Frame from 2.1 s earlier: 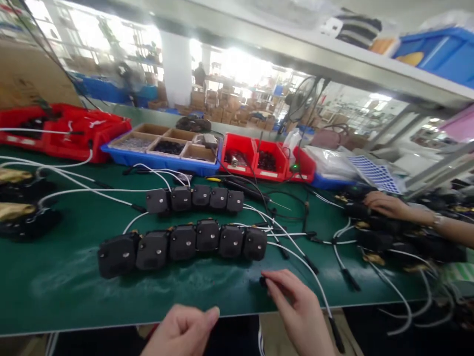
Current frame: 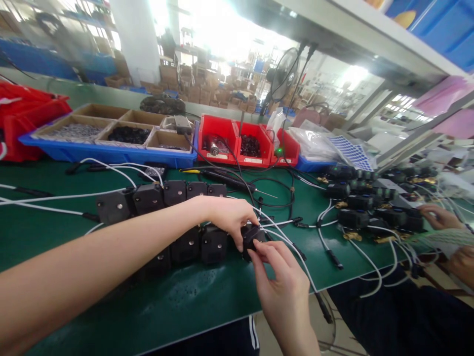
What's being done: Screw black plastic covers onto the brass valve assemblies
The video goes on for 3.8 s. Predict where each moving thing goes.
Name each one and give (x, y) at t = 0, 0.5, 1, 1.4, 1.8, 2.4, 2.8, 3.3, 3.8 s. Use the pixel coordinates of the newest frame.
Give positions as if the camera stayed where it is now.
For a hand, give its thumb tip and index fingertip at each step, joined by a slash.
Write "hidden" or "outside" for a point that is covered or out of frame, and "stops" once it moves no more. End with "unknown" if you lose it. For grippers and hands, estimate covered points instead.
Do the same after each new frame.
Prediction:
handful of black plastic caps: hidden hidden hidden hidden hidden hidden (224, 246) (181, 320) (188, 336)
left hand: (239, 252)/(247, 238) (241, 254)/(247, 238) (243, 256)/(245, 239) (242, 256)/(244, 238) (242, 256)/(245, 238) (239, 255)/(245, 239) (262, 204)/(257, 250) (217, 253)/(214, 286) (216, 274)/(213, 308)
right hand: (257, 250)/(252, 246) (254, 248)/(253, 250) (260, 255)/(251, 243) (261, 253)/(249, 246) (258, 252)/(250, 247) (254, 254)/(253, 246) (271, 277)/(274, 265) (203, 306)/(189, 300) (210, 328)/(200, 329)

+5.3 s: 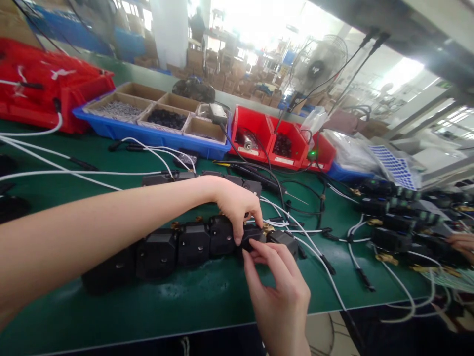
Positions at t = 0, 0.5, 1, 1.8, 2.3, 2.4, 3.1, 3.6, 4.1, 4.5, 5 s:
black valve actuator: (253, 239) (253, 240) (249, 248) (250, 250) stops
small black plastic cap: hidden hidden hidden hidden (221, 301) (226, 297) (225, 236) (218, 237) (215, 238) stops
left hand: (236, 247)/(261, 237) (235, 253)/(256, 242) (261, 245)/(264, 230) (283, 225)/(245, 268) (204, 219)/(222, 212) (200, 220)/(224, 213) (208, 229)/(235, 222) (211, 230)/(235, 224) (210, 231)/(235, 225) (211, 234)/(236, 224) (210, 230)/(235, 225)
right hand: (253, 252)/(249, 244) (251, 252)/(244, 247) (254, 256)/(257, 243) (234, 254)/(230, 256) (231, 303)/(227, 302) (228, 303)/(223, 295) (231, 242)/(224, 236) (224, 241)/(221, 239) (221, 239)/(217, 242) (224, 240)/(216, 236) (220, 241)/(214, 235)

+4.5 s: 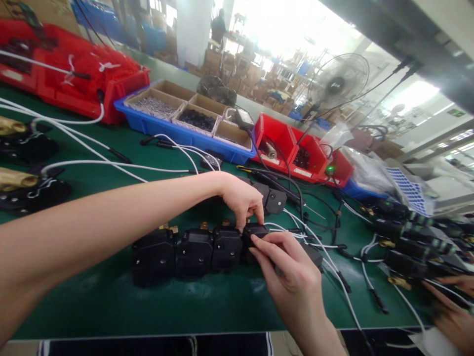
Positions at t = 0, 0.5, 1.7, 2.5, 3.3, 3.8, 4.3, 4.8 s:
small black plastic cap: hidden hidden hidden (223, 289) (214, 306) (137, 267) (135, 270) (139, 268)
left hand: (239, 237)/(260, 230) (238, 233)/(259, 231) (197, 293)/(200, 315) (153, 284)/(143, 229) (162, 276)/(164, 232) (153, 281)/(166, 231) (152, 280)/(166, 232) (157, 277)/(167, 232)

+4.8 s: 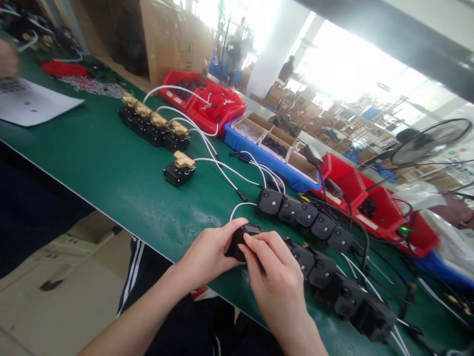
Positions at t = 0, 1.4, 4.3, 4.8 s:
black valve actuator: (244, 241) (257, 230) stops
left hand: (236, 255)/(248, 223) (267, 284)/(244, 282) unknown
right hand: (250, 245)/(242, 243) (279, 298)/(273, 296) unknown

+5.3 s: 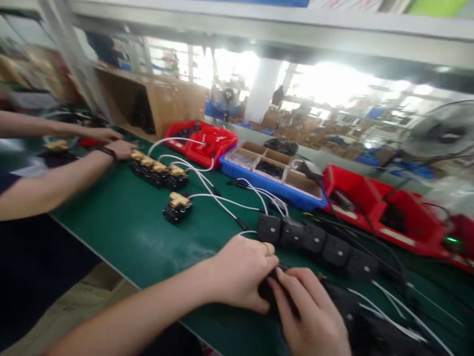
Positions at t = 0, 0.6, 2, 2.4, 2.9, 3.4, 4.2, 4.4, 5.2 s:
small black plastic cap: hidden hidden outside (307, 355) (313, 289) stops
left hand: (269, 303)/(267, 276) (282, 277)/(299, 337) (292, 313)/(297, 283) (293, 302)/(299, 284) (301, 301)/(300, 282) (305, 300)/(300, 287) (304, 300)/(298, 286) (304, 301)/(299, 288) (303, 297)/(300, 285)
right hand: (283, 291)/(277, 285) outside/(311, 353) outside outside/(304, 355) (324, 297)/(314, 286) (320, 291)/(316, 294) (321, 292)/(317, 307) (319, 293)/(311, 303) (320, 293)/(319, 312)

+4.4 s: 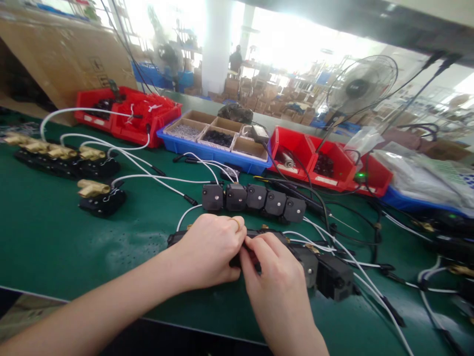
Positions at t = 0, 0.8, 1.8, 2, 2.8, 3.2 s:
small black plastic cap: hidden hidden hidden hidden (276, 294) (267, 274)
handful of black plastic caps: hidden hidden (198, 334) (215, 348) (249, 339) hidden
left hand: (239, 255)/(237, 245) (238, 252)/(238, 243) (221, 268)/(228, 303) (226, 275)/(233, 309) (275, 282)/(267, 316) (272, 266)/(256, 296)
right hand: (247, 245)/(242, 255) (247, 244)/(247, 260) (242, 312)/(234, 301) (215, 344)/(209, 333) (283, 298)/(275, 298) (270, 278)/(264, 277)

